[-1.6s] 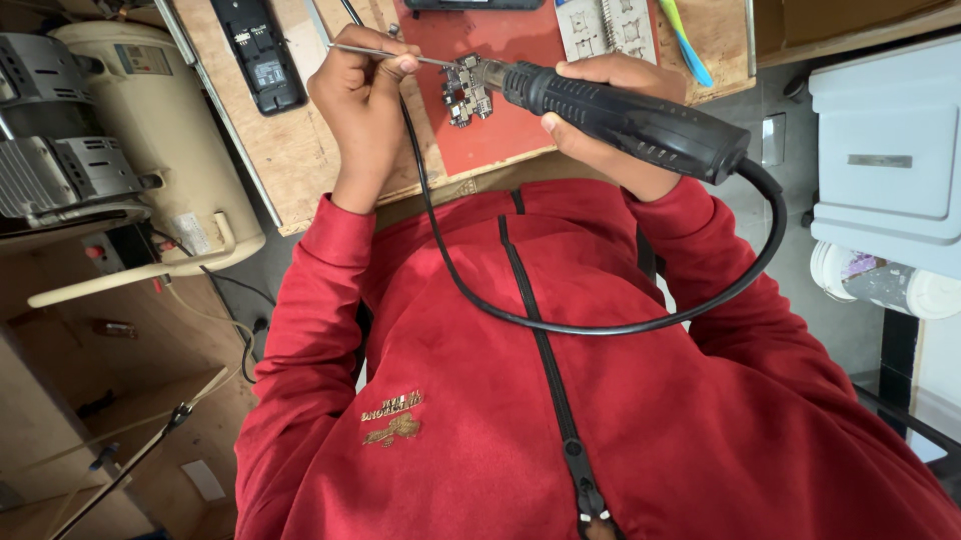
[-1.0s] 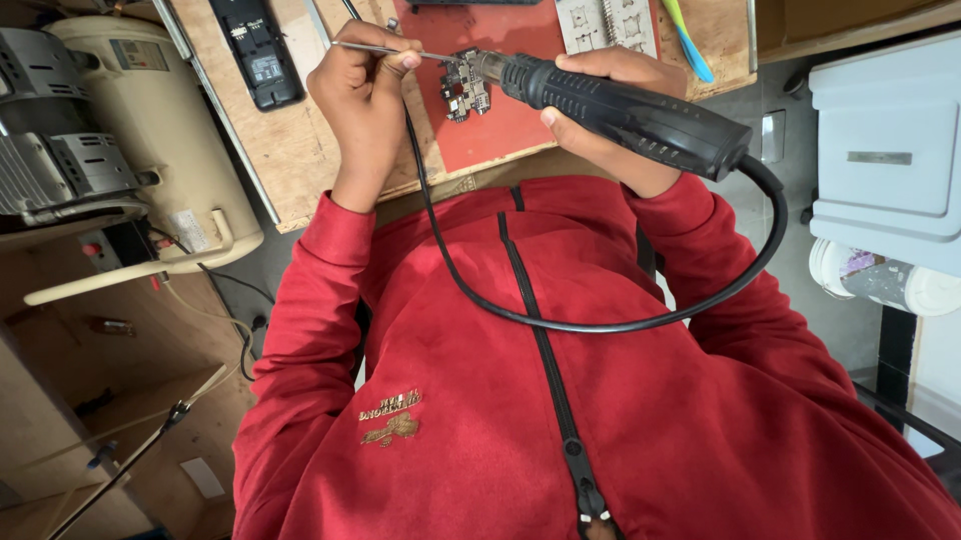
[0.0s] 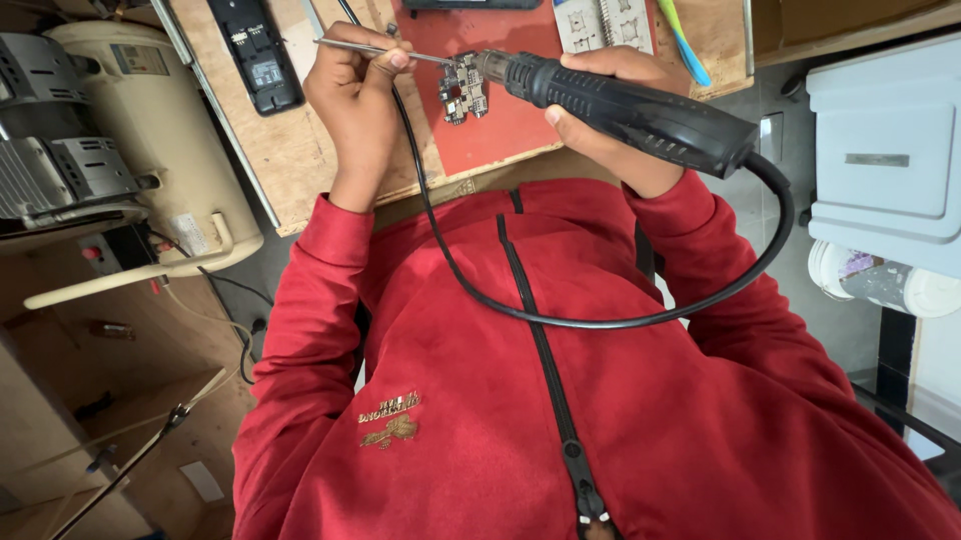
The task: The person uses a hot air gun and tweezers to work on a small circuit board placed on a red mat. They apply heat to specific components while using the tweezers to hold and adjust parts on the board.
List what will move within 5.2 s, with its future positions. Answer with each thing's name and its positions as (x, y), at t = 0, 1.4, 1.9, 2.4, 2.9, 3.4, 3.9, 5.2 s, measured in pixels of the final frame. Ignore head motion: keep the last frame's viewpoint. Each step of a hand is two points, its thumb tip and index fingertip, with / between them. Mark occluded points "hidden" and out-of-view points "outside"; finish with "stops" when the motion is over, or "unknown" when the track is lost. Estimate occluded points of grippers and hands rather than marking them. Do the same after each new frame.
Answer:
black hot air gun: (626, 114) (657, 95) (651, 102) (650, 102) (647, 99) (638, 102) (641, 99) (648, 101)
metal tweezers: (383, 51) (393, 51) (412, 55) (413, 58) (383, 45) (377, 34) (388, 39) (386, 44)
left hand: (400, 46)/(388, 45) (408, 47)/(397, 41) (434, 59)/(426, 51) (435, 60)/(427, 52) (404, 44)/(394, 46) (393, 33)/(382, 27) (402, 42)/(395, 32) (402, 45)/(394, 38)
right hand: (551, 111)/(571, 67) (581, 97)/(603, 59) (573, 107)/(593, 69) (574, 107)/(593, 73) (569, 103)/(586, 69) (570, 99)/(589, 58) stops

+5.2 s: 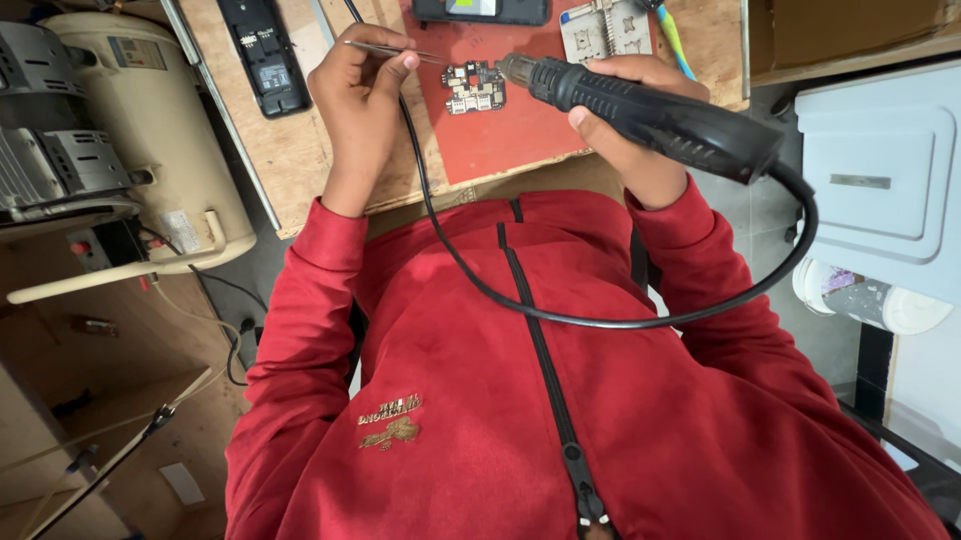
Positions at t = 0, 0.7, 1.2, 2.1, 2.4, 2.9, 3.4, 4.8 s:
metal tweezers: (393, 51) (393, 51) (398, 56) (423, 62) (424, 61) (425, 60) (423, 62) (302, 15)
left hand: (410, 52)/(402, 46) (409, 52)/(401, 45) (415, 57)/(405, 51) (439, 67)/(431, 56) (436, 62)/(431, 54) (437, 62)/(430, 54) (435, 63)/(428, 55) (305, 12)/(291, 23)

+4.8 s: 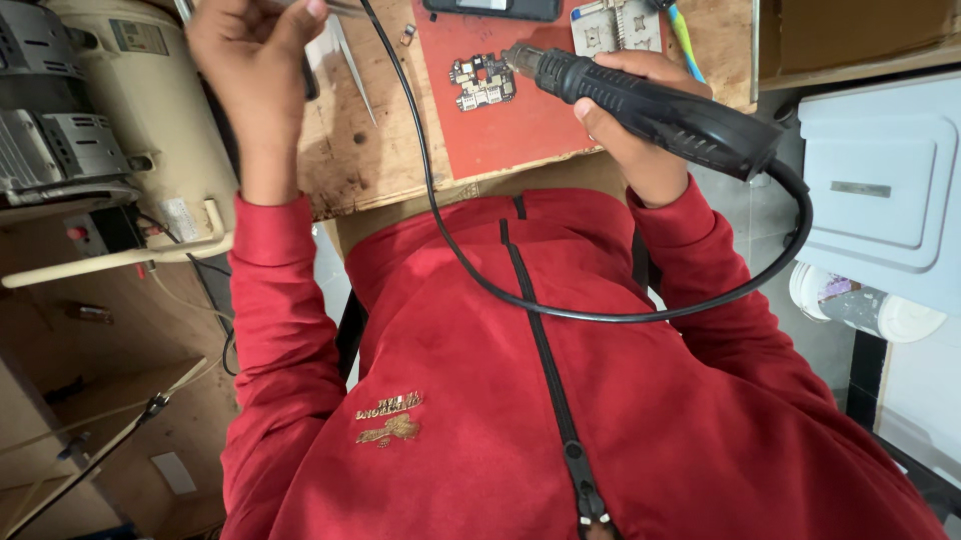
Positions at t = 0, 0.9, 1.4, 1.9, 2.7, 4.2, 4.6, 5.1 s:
black hot air gun: (649, 110) (653, 110) (653, 110) (652, 109) (657, 109) (676, 127) stops
metal tweezers: (312, 4) (386, 34) (400, 48) (400, 48) (422, 58) (415, 40) stops
left hand: (315, 1)/(301, 12) (400, 29)/(385, 33) (415, 38)/(397, 53) (415, 40)/(400, 46) (439, 54)/(428, 53) (398, 40)/(406, 34) stops
right hand: (588, 107)/(606, 65) (592, 107)/(613, 64) (591, 107)/(612, 62) (590, 107)/(612, 62) (593, 103)/(615, 59) (616, 128)/(644, 70) stops

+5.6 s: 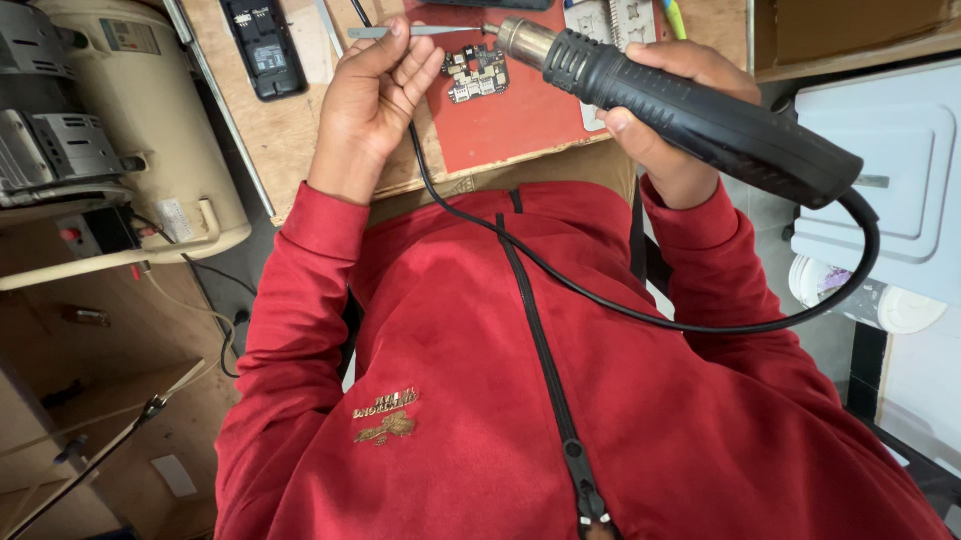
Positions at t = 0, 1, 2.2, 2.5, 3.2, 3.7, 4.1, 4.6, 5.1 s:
black hot air gun: (677, 114) hidden (680, 110) (684, 110) (684, 112) (687, 114) (707, 99) stops
metal tweezers: (411, 30) (411, 31) (410, 31) (411, 31) (412, 34) (412, 33) (394, 26) (422, 52) (431, 55)
tiny black component: (482, 29) (482, 31) (484, 29) (482, 30) (483, 32) (484, 33) (492, 41) (471, 53) (470, 59)
left hand: (393, 27)/(400, 30) (393, 27)/(398, 32) (391, 25)/(395, 26) (390, 26)/(393, 27) (391, 29)/(396, 27) (393, 30)/(395, 30) (398, 27)/(393, 20) (439, 47)/(429, 42) (446, 51)/(436, 46)

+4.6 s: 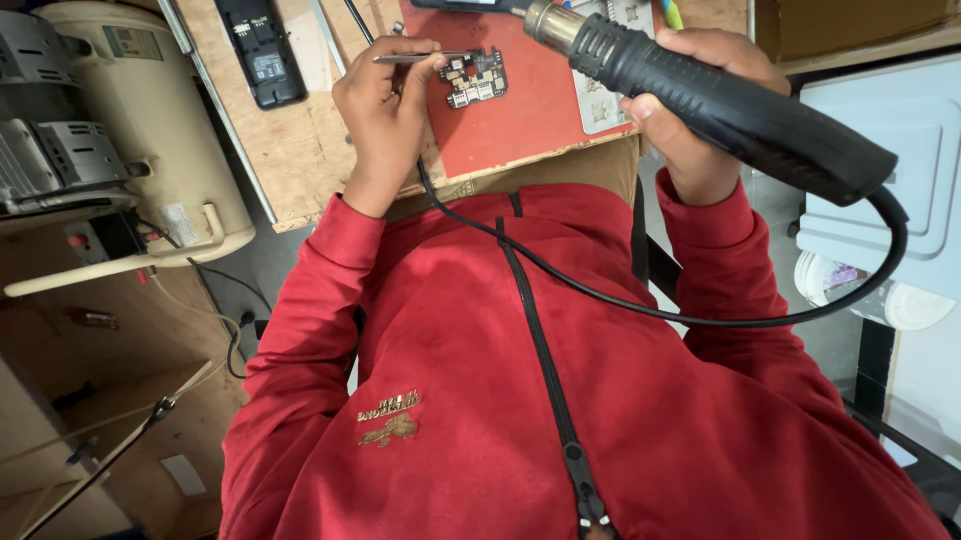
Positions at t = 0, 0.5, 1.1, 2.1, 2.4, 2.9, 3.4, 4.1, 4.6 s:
black hot air gun: (709, 102) (702, 105) (702, 104) (701, 105) (698, 105) (696, 104) (695, 102) (659, 104) (656, 103)
right hand: (642, 101)/(676, 43) (637, 103)/(668, 46) (635, 102)/(666, 45) (633, 105)/(662, 49) (630, 103)/(663, 47) (629, 104)/(661, 48) (628, 104)/(660, 45) (585, 104)/(607, 65) (579, 100)/(598, 63)

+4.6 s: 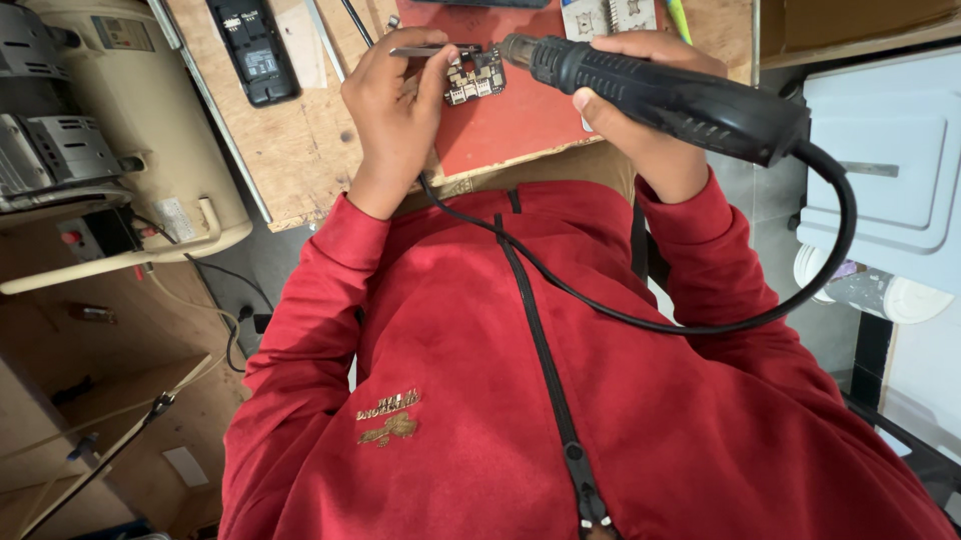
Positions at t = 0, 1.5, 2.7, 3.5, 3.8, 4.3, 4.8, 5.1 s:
black hot air gun: (661, 96) (672, 95) (658, 96) (631, 96) (640, 93) (647, 92) stops
right hand: (582, 93)/(602, 54) (589, 91)/(619, 50) (583, 97)/(602, 57) (564, 94)/(583, 50) (569, 91)/(589, 50) (574, 91)/(593, 47) (583, 88)/(604, 50) (582, 89)/(603, 51)

